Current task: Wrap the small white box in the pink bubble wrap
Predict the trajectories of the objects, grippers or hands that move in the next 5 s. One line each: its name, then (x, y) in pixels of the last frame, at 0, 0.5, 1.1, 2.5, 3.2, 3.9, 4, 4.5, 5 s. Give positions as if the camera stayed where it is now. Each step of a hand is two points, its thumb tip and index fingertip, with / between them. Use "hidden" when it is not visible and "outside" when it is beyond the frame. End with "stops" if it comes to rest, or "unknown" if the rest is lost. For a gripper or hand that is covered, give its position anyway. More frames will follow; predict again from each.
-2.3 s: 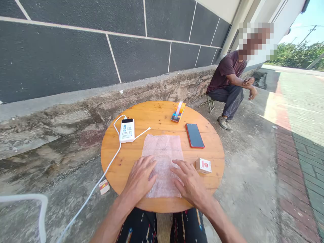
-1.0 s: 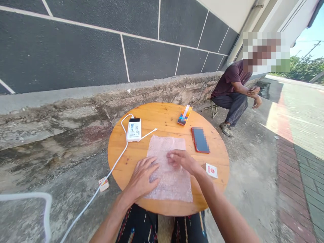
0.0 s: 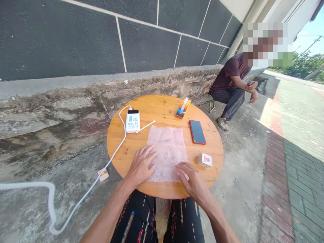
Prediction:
pink bubble wrap sheet: (167, 153) (167, 153) (167, 153) (167, 153) (167, 153) (167, 153) (165, 155) (167, 145) (167, 143)
small white box with red logo: (205, 160) (205, 160) (205, 160) (167, 151) stops
left hand: (153, 163)/(159, 154) (145, 156)/(149, 151) (158, 168)/(163, 163) (154, 169)/(159, 167) (154, 169)/(158, 168) (153, 171)/(158, 168) (156, 176)/(160, 170) (163, 156)/(164, 158) (165, 149)/(167, 152)
right hand: (180, 171)/(175, 168) (172, 162)/(170, 154) (172, 162)/(169, 155) (170, 155)/(165, 144) (170, 157)/(164, 146) (175, 185)/(171, 183) (175, 181)/(171, 183) (176, 164)/(177, 151) (180, 151)/(179, 144)

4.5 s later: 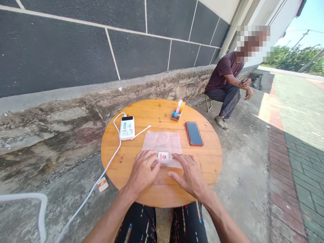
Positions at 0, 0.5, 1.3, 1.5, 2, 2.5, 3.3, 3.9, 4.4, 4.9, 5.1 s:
left hand: (157, 162)/(159, 164) (160, 154)/(162, 157) (155, 170)/(158, 174) (155, 166)/(158, 169) (161, 152)/(163, 154) (159, 157)/(161, 160) (143, 156)/(143, 154) (145, 165)/(141, 173) (152, 161)/(144, 152) (155, 159)/(155, 162) (155, 160)/(156, 161)
right hand: (172, 170)/(171, 156) (175, 155)/(174, 149) (168, 159)/(161, 147) (167, 158)/(161, 146) (179, 155)/(178, 145) (181, 156)/(181, 149) (168, 165)/(162, 163) stops

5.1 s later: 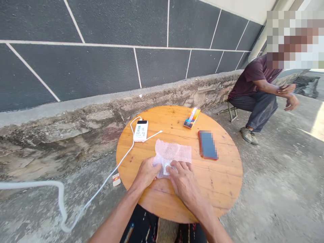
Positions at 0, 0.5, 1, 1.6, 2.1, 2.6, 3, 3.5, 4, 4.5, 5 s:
pink bubble wrap sheet: (172, 159) (173, 158) (174, 158) (175, 156) (177, 158) (176, 159) (177, 163) (175, 166) (174, 165) (173, 164) (172, 162)
small white box with red logo: (168, 169) (167, 170) (167, 170) (166, 169) (169, 171) (171, 171) (171, 172) (172, 177) (172, 176) stops
left hand: (161, 165)/(161, 167) (160, 164)/(159, 169) (162, 165)/(164, 167) (161, 165)/(161, 167) (160, 179)/(169, 170) (166, 175)/(172, 174) (164, 175)/(172, 175) (164, 180)/(171, 181) (164, 181)/(171, 181) (165, 183)/(177, 180) (165, 183)/(177, 180)
right hand: (172, 174)/(167, 170) (172, 173)/(167, 171) (172, 174)/(166, 171) (171, 172)/(167, 171) (176, 176)/(170, 167) (177, 177)/(172, 161) (197, 185)/(198, 180) (183, 175)/(183, 172) (184, 175)/(185, 179) (183, 175)/(184, 177) (179, 172)/(179, 175)

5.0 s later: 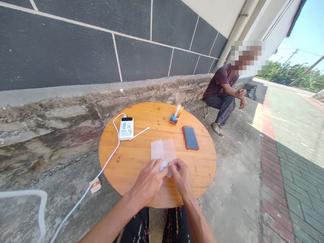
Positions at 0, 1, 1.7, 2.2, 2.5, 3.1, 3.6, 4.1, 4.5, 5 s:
left hand: (159, 175)/(170, 171) (160, 173)/(166, 173) (158, 173)/(165, 173) (163, 168)/(163, 171) stops
right hand: (171, 163)/(171, 167) (169, 167)/(170, 158) (168, 171)/(167, 160) (167, 173)/(168, 157) (167, 174)/(168, 157) (173, 153)/(164, 151) (167, 152)/(162, 156) (165, 154)/(160, 160) (167, 154)/(161, 153) (168, 160)/(164, 160)

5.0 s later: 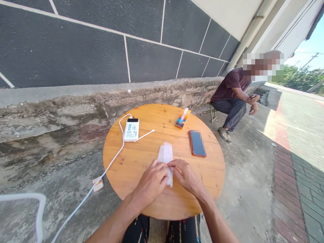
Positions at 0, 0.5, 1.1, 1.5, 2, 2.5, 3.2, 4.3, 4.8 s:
pink bubble wrap sheet: (166, 162) (165, 161) (165, 162) (165, 162) (165, 165) (163, 169) (164, 169) (160, 168) (160, 167)
left hand: (166, 174)/(166, 181) (165, 175)/(166, 182) (167, 174)/(167, 180) (165, 176)/(166, 181) (159, 165)/(169, 164) (159, 168)/(168, 170) (162, 161)/(161, 165) (151, 181)/(159, 164) (157, 180)/(164, 170)
right hand: (173, 167)/(167, 166) (168, 187)/(166, 169) (168, 183)/(164, 170) (169, 181)/(164, 170) (171, 182)/(164, 172) (167, 183)/(164, 174) (165, 186)/(163, 175) (163, 175)/(162, 173) (163, 181)/(162, 173)

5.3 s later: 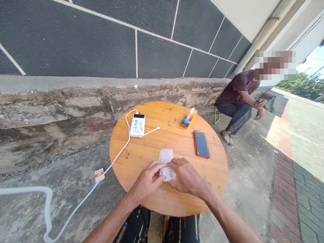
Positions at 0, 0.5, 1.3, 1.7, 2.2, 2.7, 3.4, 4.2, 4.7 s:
pink bubble wrap sheet: (167, 166) (168, 162) (165, 175) (163, 176) (162, 175) (161, 179) stops
small white box with red logo: (167, 174) (168, 164) (164, 176) (163, 178) (162, 177) (161, 180) stops
left hand: (162, 176)/(169, 166) (166, 165)/(169, 161) (162, 168)/(164, 170) (161, 171)/(161, 167) (158, 183)/(164, 176) (157, 184)/(162, 177) (157, 184)/(162, 177) (159, 184)/(162, 177) (158, 187)/(163, 177)
right hand: (172, 181)/(167, 170) (169, 171)/(167, 164) (167, 172)/(165, 172) (166, 186)/(167, 170) (165, 186)/(165, 171) (176, 164)/(173, 164) (167, 164)/(164, 164) (169, 165)/(165, 160) (168, 170)/(164, 166)

